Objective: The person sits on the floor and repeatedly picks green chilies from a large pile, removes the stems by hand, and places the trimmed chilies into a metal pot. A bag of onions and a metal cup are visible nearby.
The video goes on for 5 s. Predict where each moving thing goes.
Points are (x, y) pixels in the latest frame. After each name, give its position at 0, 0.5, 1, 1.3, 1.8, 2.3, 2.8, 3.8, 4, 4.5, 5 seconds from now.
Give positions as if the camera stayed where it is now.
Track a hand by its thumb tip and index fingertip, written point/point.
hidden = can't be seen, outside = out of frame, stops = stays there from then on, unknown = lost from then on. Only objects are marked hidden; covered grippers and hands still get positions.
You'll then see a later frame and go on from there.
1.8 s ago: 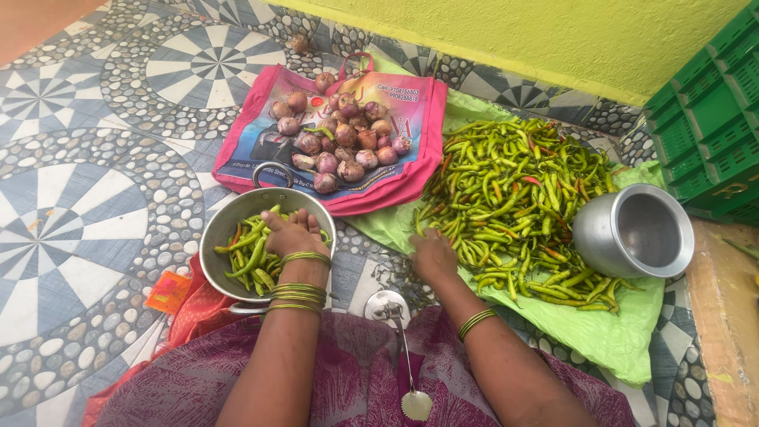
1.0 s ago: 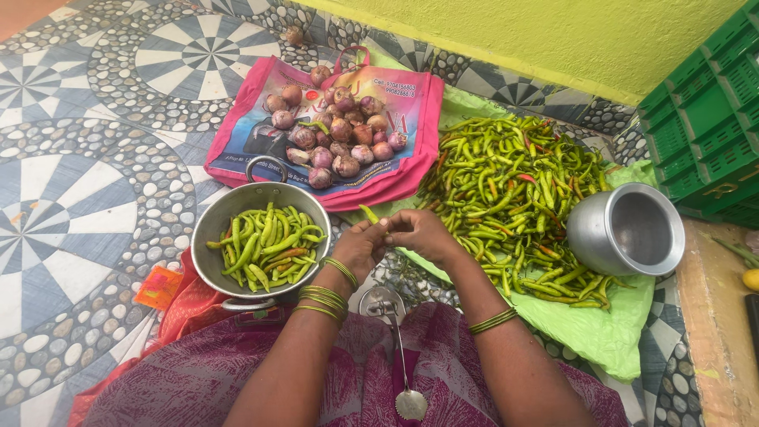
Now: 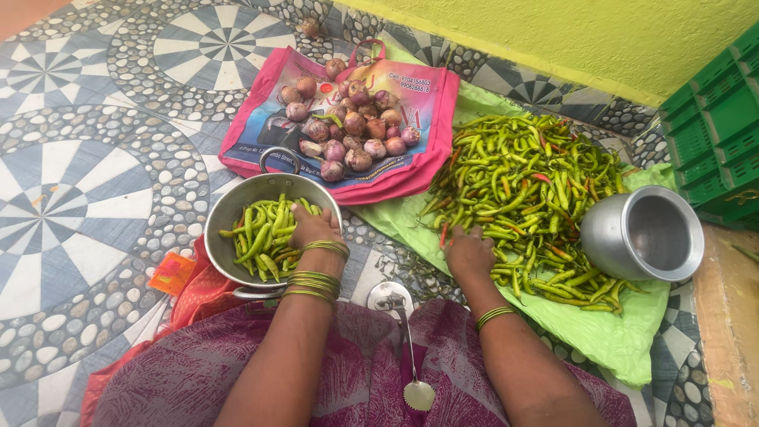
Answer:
orange-green chili: hidden (467, 190) (387, 198) (396, 199) hidden hidden hidden hidden hidden hidden hidden
slender red chili: (444, 235) (444, 235) (444, 235) (444, 235) (444, 235) (405, 238) (260, 187) (264, 195) stops
bright red chili: hidden hidden hidden hidden (385, 270) hidden hidden hidden hidden hidden (354, 299)
green chili with orange tip: hidden hidden hidden hidden hidden hidden hidden (403, 205) (380, 222) (353, 183) hidden
left hand: (295, 203)/(310, 214) (375, 204)/(377, 204) (400, 203)/(402, 198) (401, 213)/(404, 200) (375, 191)/(375, 184) (405, 226)/(393, 245) (264, 193)/(271, 212) (366, 207)/(375, 214) (376, 210)/(373, 223) (356, 181)/(357, 187) (295, 189)/(293, 201)
right hand: (447, 247)/(456, 233) (462, 202)/(472, 191) (406, 219)/(404, 224) (400, 220)/(398, 230) (400, 268)/(407, 268) (410, 239)/(413, 248) (423, 254)/(428, 232) (398, 224)/(405, 219) (384, 232)/(384, 225) (405, 236)/(417, 242) (358, 306)/(358, 290)

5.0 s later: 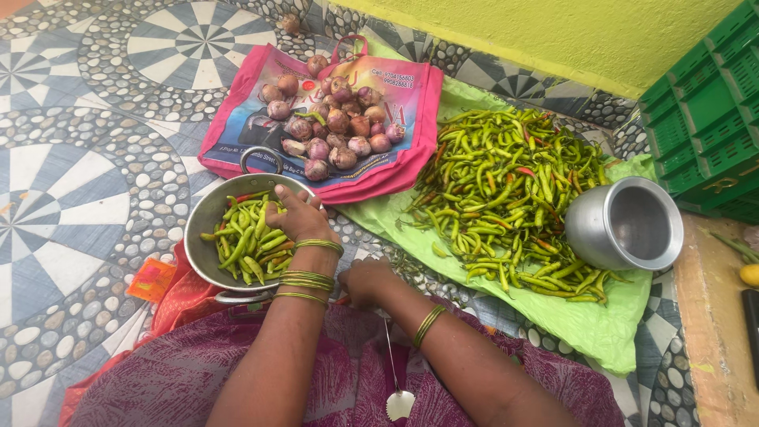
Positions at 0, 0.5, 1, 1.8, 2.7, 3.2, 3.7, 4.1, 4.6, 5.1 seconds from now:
bright red chili: (343, 300) (356, 257) (371, 209) hidden (281, 196) stops
thin green chili: hidden hidden hidden hidden (399, 231) (313, 195) hidden hidden hidden hidden
small green chili: hidden hidden hidden hidden hidden hidden hidden (380, 236) (387, 239) (394, 244)
left hand: (278, 190)/(276, 202) (293, 189)/(291, 196) (385, 210)/(382, 218) (325, 188)/(291, 175) (402, 243)/(393, 219) (322, 195)/(318, 190) (310, 190)/(292, 193) (379, 220)/(378, 231) (402, 240)/(385, 238) (401, 248)/(387, 244)
right hand: (347, 306)/(347, 291) (340, 278)/(350, 275) (394, 230)/(394, 235) (423, 215)/(426, 204) (405, 221)/(414, 230) (402, 251)/(399, 245) (398, 216)/(402, 211) (386, 252)/(392, 248) (400, 247)/(400, 255) (400, 249)/(396, 255)

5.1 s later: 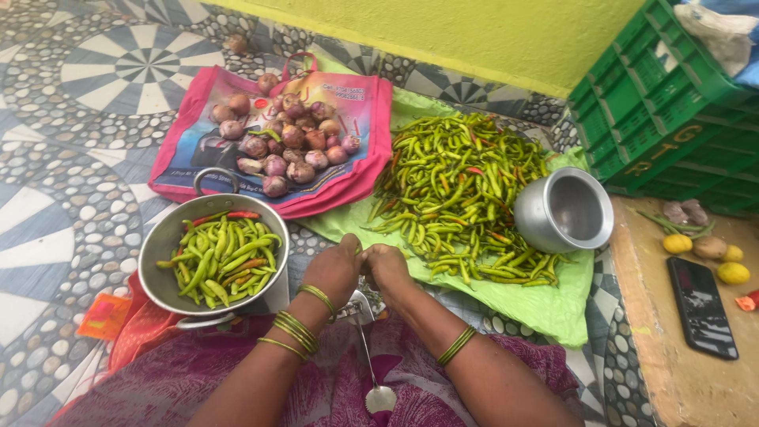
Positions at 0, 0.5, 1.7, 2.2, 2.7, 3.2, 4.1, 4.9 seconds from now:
green chili: hidden hidden hidden hidden hidden hidden (336, 265) (343, 235)
left hand: (364, 254)/(351, 251) (354, 244)/(346, 244) (341, 247)/(342, 249) (257, 229)/(245, 219) (293, 221)/(270, 213) (334, 229)/(338, 234) (305, 228)/(308, 233) (346, 250)/(339, 240)
right hand: (364, 255)/(361, 261) (359, 247)/(362, 253) (351, 256)/(355, 263) (415, 246)/(431, 247) (435, 249)/(444, 248) (341, 234)/(343, 227) (352, 265)/(351, 257) (341, 242)/(331, 246)

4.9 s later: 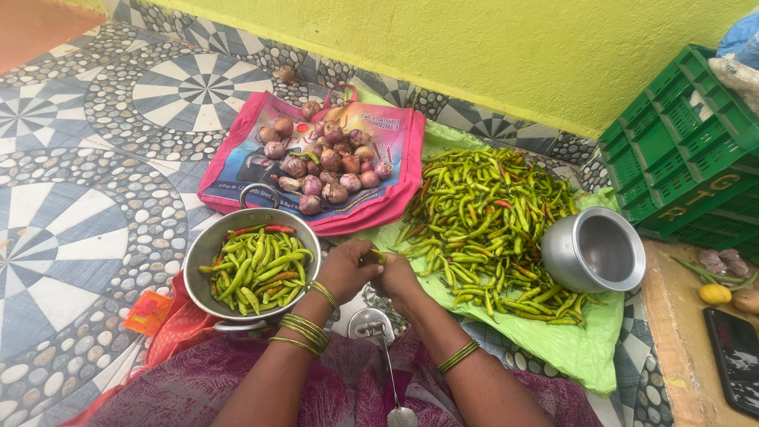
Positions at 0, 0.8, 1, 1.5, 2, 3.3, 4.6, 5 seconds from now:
pale green chili: hidden (385, 256) (373, 264) (311, 227) hidden hidden hidden hidden
left hand: (377, 270)/(371, 260) (372, 263)/(362, 232) (373, 277)/(370, 276) (316, 230)/(314, 236) (310, 227)/(279, 238) (310, 216)/(301, 212) (276, 229)/(291, 228) (268, 238)/(261, 260)
right hand: (371, 262)/(362, 265) (393, 245)/(389, 249) (375, 253)/(373, 257) (391, 276)/(386, 271) (436, 245)/(439, 240) (390, 275)/(406, 275) (422, 275)/(420, 268) (450, 269)/(448, 266)

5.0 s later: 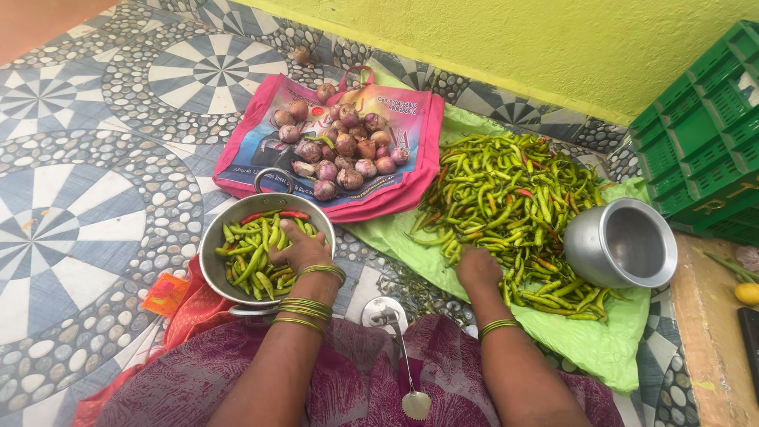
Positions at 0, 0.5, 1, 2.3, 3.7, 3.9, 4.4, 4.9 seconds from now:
small green chili: hidden (366, 231) (383, 236) hidden hidden hidden hidden hidden
long curved green chili: hidden hidden hidden hidden (384, 226) (363, 221) (383, 245) hidden
left hand: (283, 222)/(276, 244) (380, 231)/(381, 229) (387, 234)/(388, 222) (357, 221)/(359, 228) (383, 229)/(384, 223) (360, 220)/(361, 219) (391, 246)/(383, 241) (298, 225)/(287, 241)
right hand: (467, 258)/(465, 255) (385, 244)/(378, 239) (392, 240)/(396, 249) (369, 245)/(372, 245) (386, 218)/(383, 214) (381, 239)/(376, 237) (394, 230)/(398, 241) (445, 252)/(439, 248)

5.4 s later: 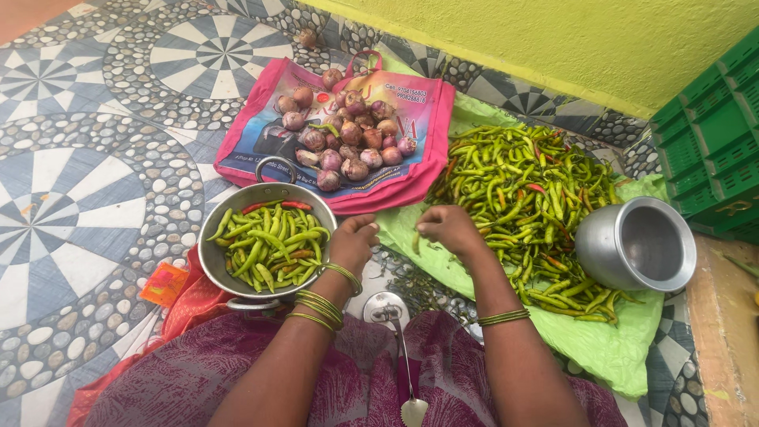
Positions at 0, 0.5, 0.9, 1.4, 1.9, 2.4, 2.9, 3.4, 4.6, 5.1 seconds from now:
short pale green chili: (416, 242) (385, 232) (376, 217) hidden hidden hidden hidden hidden hidden hidden
light green chili: hidden hidden hidden hidden hidden (445, 226) (405, 251) (380, 229) hidden hidden
small orange-red chili: hidden hidden hidden hidden hidden hidden hidden hidden (416, 217) (398, 233)
left hand: (376, 226)/(373, 219) (375, 222)/(378, 220) (379, 221)/(373, 216) (290, 213)/(261, 239) (315, 209)/(277, 226) (392, 230)/(388, 222) (413, 242)/(412, 233) (402, 229)/(397, 221) (375, 223)/(375, 225) (388, 228)/(383, 238)
right hand: (419, 229)/(419, 228) (394, 232)/(390, 224) (389, 231)/(393, 238) (427, 254)/(438, 255) (448, 261)/(459, 245) (445, 242)/(450, 232) (412, 260)/(415, 274) (407, 258)/(410, 271) (419, 224)/(421, 228) (409, 227)/(405, 236)

